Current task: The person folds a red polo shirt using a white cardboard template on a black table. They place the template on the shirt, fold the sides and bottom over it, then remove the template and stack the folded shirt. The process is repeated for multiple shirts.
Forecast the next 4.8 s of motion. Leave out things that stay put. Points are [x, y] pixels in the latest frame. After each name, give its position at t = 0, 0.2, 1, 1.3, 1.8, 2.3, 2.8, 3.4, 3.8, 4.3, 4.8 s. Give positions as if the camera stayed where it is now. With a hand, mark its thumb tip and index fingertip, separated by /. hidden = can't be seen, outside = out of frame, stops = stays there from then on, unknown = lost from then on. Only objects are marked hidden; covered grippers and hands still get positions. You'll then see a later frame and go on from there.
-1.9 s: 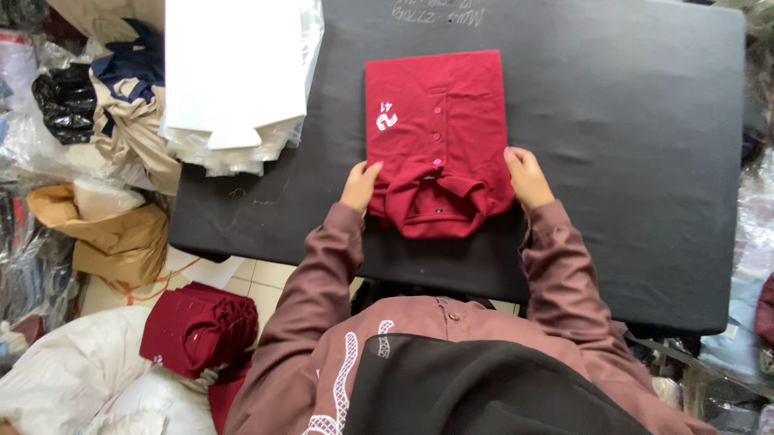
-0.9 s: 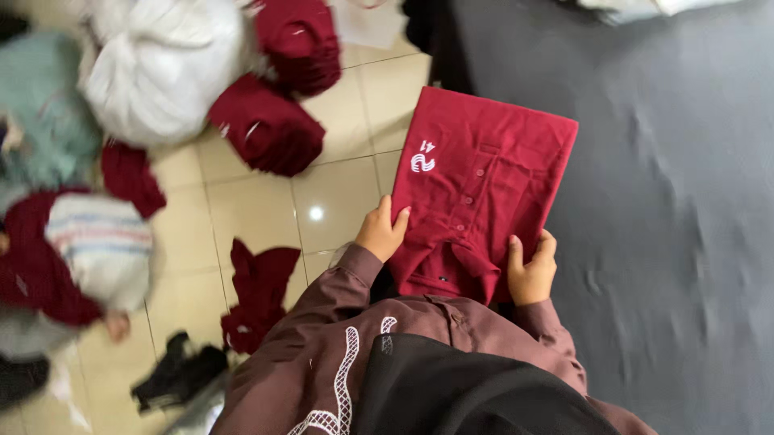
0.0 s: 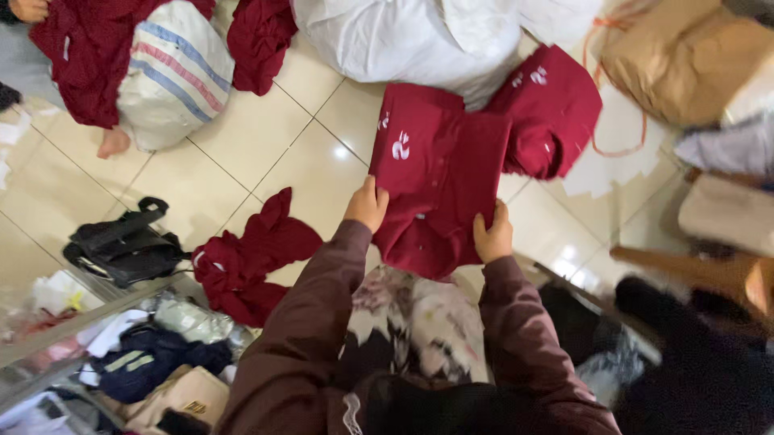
folded red polo shirt: [438, 187] [442, 122] [430, 134] stops
red polo shirt with white lettering: [276, 242] [276, 242] [276, 242] [276, 242] [276, 242] [275, 223] [275, 296] [308, 340] [284, 306] [442, 236] [667, 248]
crumpled red polo shirt with white label: [227, 275] [227, 275] [227, 275] [227, 275] [227, 275] [233, 260] [288, 255] [356, 295] [447, 307] [598, 377] [725, 353]
left hand: [386, 187]/[376, 174] [389, 127]/[379, 117] [394, 259]/[389, 250] [357, 285]/[352, 287] [274, 310]/[270, 309] [239, 285]/[212, 307] [247, 290]/[265, 284] [261, 350]/[288, 328] [203, 346]/[245, 307] [454, 313]/[495, 248] [769, 297]/outside
right hand: [477, 211]/[495, 193] [468, 135]/[484, 112] [447, 207]/[458, 190] [412, 239]/[415, 228] [274, 232]/[273, 221] [220, 260]/[227, 226] [280, 268]/[281, 259] [365, 335]/[351, 320] [476, 417]/[474, 376] outside outside

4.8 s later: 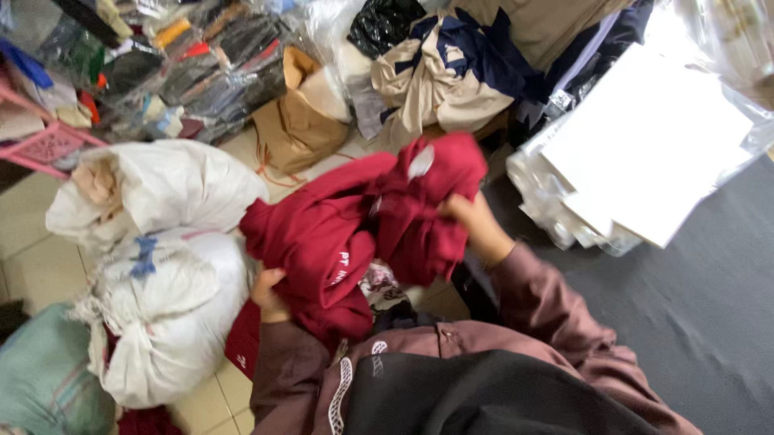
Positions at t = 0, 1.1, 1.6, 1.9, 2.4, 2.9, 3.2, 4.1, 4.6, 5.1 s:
red polo shirt with white lettering: [317, 248] [533, 233] outside outside outside outside outside outside outside outside
crumpled red polo shirt with white label: [426, 205] [455, 55] stops
left hand: [276, 273]/[285, 229] [414, 175]/[500, 56] outside unknown
right hand: [448, 205]/[436, 175] [640, 392]/[666, 382] outside unknown

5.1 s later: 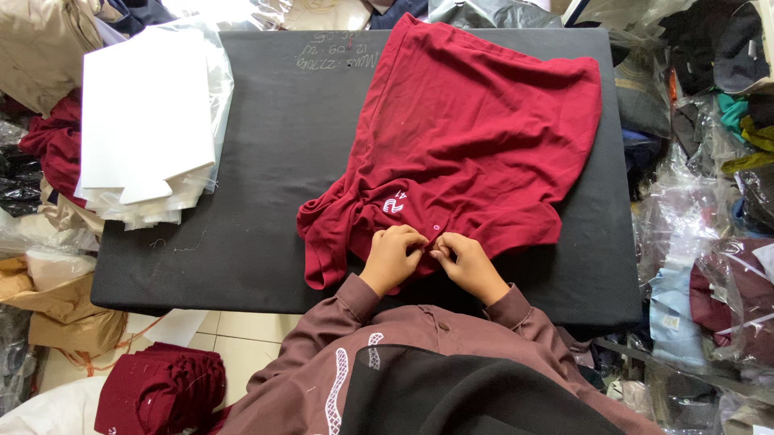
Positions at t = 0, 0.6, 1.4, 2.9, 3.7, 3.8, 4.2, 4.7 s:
left hand: [420, 250]/[424, 244] [420, 248]/[422, 240] [419, 250]/[424, 244] [415, 232]/[419, 226] [414, 242]/[416, 216] [410, 241]/[415, 213] [413, 241]/[416, 236] [401, 265]/[395, 262]
right hand: [432, 253]/[445, 252] [433, 251]/[428, 234] [436, 250]/[434, 241] [424, 231]/[421, 222] [430, 235]/[421, 228] [425, 234]/[416, 226] [420, 254]/[419, 238] [422, 269]/[424, 260]

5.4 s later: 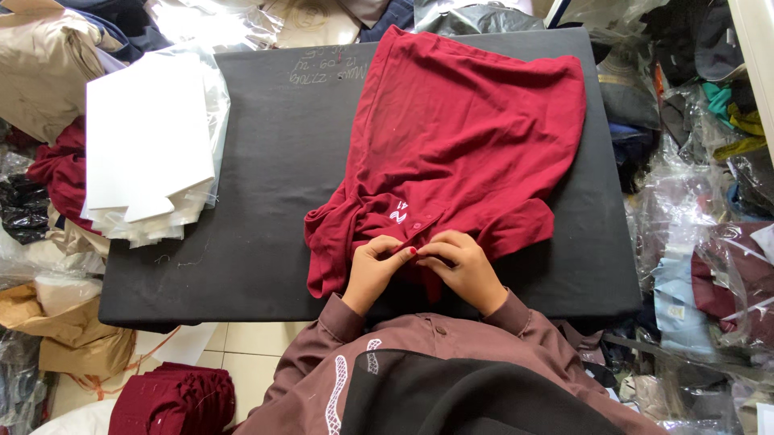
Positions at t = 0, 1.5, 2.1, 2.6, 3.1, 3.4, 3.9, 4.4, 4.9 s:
red polo shirt with white lettering: [453, 151] [460, 146] [459, 146] [460, 147] [457, 147] [457, 153] [455, 149] [461, 150] [464, 163]
left hand: [412, 253]/[407, 252] [417, 258]/[415, 251] [427, 257]/[420, 251] [424, 229]/[424, 222] [382, 227]/[382, 211] [394, 258]/[396, 224] [381, 219]/[382, 226] [382, 192]/[399, 185] [394, 274]/[398, 273]
right hand: [424, 262]/[421, 252] [429, 260]/[429, 239] [434, 248]/[431, 242] [437, 223]/[430, 217] [442, 218]/[449, 211] [418, 266]/[430, 239] [442, 237]/[440, 219] [482, 186]/[452, 187] [468, 263]/[463, 258]

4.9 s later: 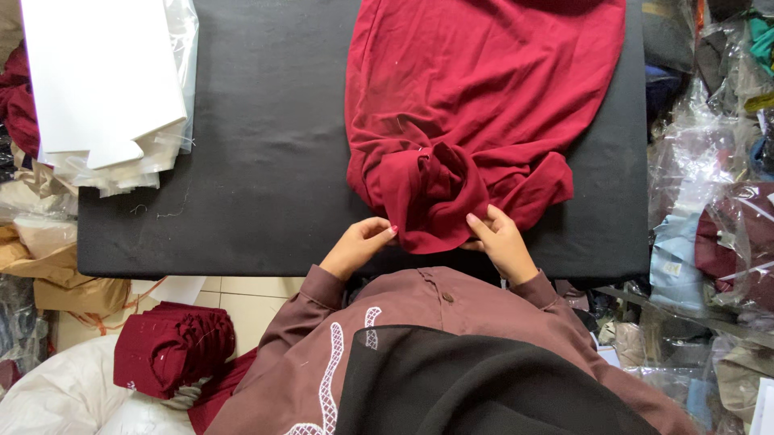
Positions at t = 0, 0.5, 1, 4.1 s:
red polo shirt with white lettering: [478, 103] [476, 97] [477, 96] [438, 107]
left hand: [393, 226]/[397, 225] [379, 218]/[367, 200] [382, 203]/[389, 202] [268, 173]/[289, 185]
right hand: [473, 216]/[468, 211] [486, 215]/[487, 197] [497, 201]/[501, 189] outside

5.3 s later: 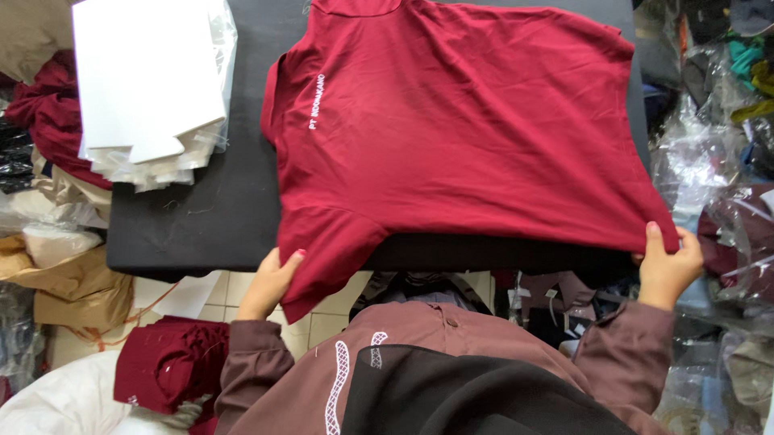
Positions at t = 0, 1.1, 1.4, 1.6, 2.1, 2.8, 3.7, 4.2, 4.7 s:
red polo shirt with white lettering: [453, 133] [447, 154] [450, 161] [455, 162] [452, 139] [448, 140] [457, 118] stops
left hand: [301, 251]/[303, 243] [288, 49]/[274, 45] [334, 16]/[309, 3] [336, 11]/[310, 9] outside [451, 132]/[449, 102] [277, 144]/[272, 127] [220, 163]/[201, 131] [209, 159]/[196, 131]
right hand: [654, 222]/[666, 226] [641, 55]/[644, 62] [592, 49]/[608, 51] [622, 26]/[636, 28] outside [473, 155]/[478, 131] [602, 225]/[631, 212] [483, 185]/[490, 174] [417, 191]/[419, 180]

